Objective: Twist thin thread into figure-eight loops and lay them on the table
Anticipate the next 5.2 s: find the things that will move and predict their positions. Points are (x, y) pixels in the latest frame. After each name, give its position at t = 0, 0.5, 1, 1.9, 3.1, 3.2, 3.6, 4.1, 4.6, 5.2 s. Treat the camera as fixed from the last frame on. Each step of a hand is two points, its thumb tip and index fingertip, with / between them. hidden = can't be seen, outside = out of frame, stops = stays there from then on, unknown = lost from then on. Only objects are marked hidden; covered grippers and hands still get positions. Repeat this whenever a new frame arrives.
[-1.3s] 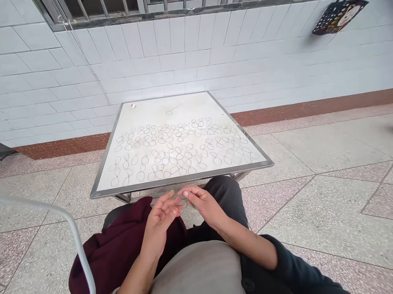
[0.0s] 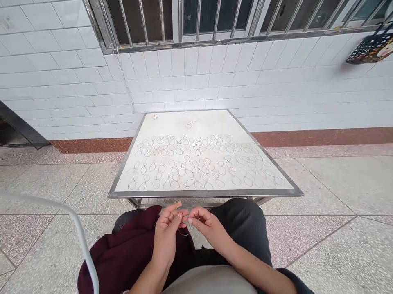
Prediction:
thin thread loop: (184, 225) (187, 225) (188, 225) (189, 227) (188, 227) (188, 226) (187, 227) (188, 221) (195, 221) (195, 228)
left hand: (181, 212)/(180, 203) (183, 212)/(181, 204) (186, 213)/(181, 203) (188, 217)/(179, 202) (186, 216)/(177, 201) (186, 216)/(177, 201) (186, 216)/(174, 200) (186, 215)/(174, 199) (193, 221)/(181, 201) (196, 225)/(182, 202)
right hand: (188, 218)/(190, 222) (190, 217)/(190, 219) (191, 216)/(192, 218) (193, 218)/(192, 221) (192, 219)/(192, 221) (192, 219)/(192, 221) (190, 220)/(191, 223) (197, 211)/(193, 212) (201, 208)/(192, 195) (200, 220)/(187, 216)

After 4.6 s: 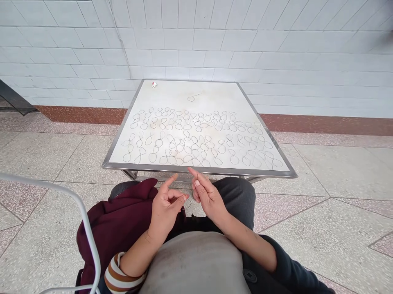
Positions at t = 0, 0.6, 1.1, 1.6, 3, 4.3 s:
thin thread loop: (189, 194) (188, 200) (189, 202) (189, 201) (190, 204) (185, 204)
left hand: (187, 194)/(176, 176) (190, 197)/(177, 177) (189, 201)/(182, 180) (191, 199)/(182, 179) (190, 201)/(184, 180) (187, 196)/(179, 177)
right hand: (196, 183)/(188, 170) (194, 193)/(181, 190) (196, 197)/(185, 197) (196, 195)/(187, 196) (192, 197)/(190, 202) (185, 195)/(180, 193)

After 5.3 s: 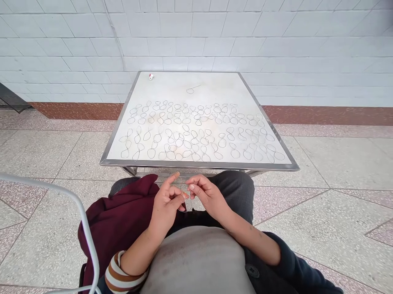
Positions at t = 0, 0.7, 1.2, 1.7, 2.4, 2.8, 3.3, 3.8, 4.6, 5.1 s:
thin thread loop: (187, 200) (188, 202) (189, 206) (188, 209) (188, 205) (190, 203) (185, 196) (182, 192) (173, 182) (174, 180)
left hand: (186, 193)/(179, 174) (187, 193)/(178, 174) (189, 198)/(183, 175) (190, 200)/(183, 178) (188, 195)/(178, 174) (189, 196)/(181, 175) (183, 191)/(175, 174) (178, 188)/(169, 173) (174, 183)/(165, 172) (177, 182)/(167, 171)
right hand: (191, 185)/(187, 185) (189, 187)/(191, 189) (192, 186)/(190, 190) (186, 191)/(185, 194) (189, 187)/(186, 187) (193, 185)/(186, 187) (188, 185)/(186, 183) (183, 188)/(185, 195) (177, 198)/(176, 186) (179, 194)/(176, 184)

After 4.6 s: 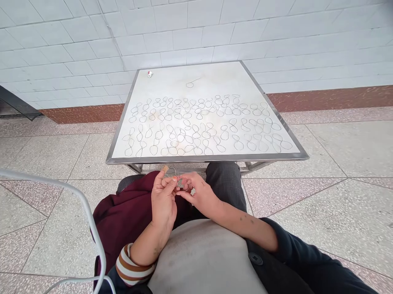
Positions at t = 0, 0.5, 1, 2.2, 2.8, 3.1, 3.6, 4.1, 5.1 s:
right hand: (179, 192)/(178, 180) (181, 188)/(178, 178) (183, 189)/(179, 178) (187, 183)/(185, 182) (186, 183)/(180, 185) (186, 183)/(183, 185) (189, 183)/(185, 184) (191, 181)/(186, 182) (193, 182)/(182, 181)

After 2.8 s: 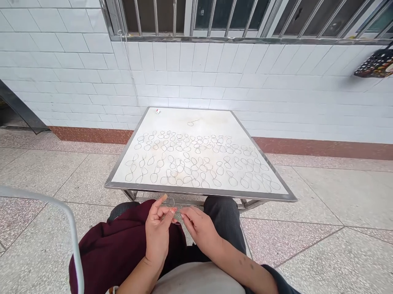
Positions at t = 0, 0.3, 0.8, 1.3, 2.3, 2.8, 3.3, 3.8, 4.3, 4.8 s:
thin thread loop: (174, 210) (175, 210) (178, 210) (178, 208) (178, 209) (182, 213) (186, 220) (187, 220) (186, 224) (184, 228)
left hand: (172, 209)/(166, 197) (174, 209)/(166, 196) (179, 211)/(170, 194) (175, 210)/(172, 196) (178, 213)/(170, 199) (182, 213)/(174, 200) (186, 215)/(180, 202) (188, 219)/(182, 203) (184, 216)/(176, 202) (185, 219)/(176, 205)
right hand: (184, 216)/(179, 217) (185, 215)/(181, 218) (188, 215)/(183, 216) (190, 213)/(185, 214) (191, 215)/(181, 213) (185, 209)/(182, 207) (187, 207)/(184, 211) (187, 209)/(184, 214) (185, 217)/(182, 211) (184, 220)/(182, 219)

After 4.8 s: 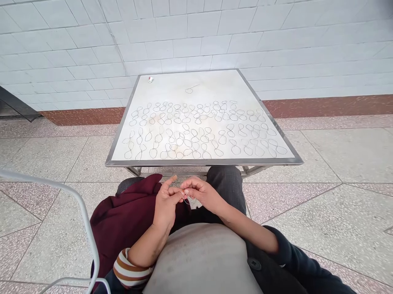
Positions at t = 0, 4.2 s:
left hand: (185, 190)/(177, 178) (205, 184)/(208, 178)
right hand: (184, 191)/(183, 190) (212, 184)/(209, 185)

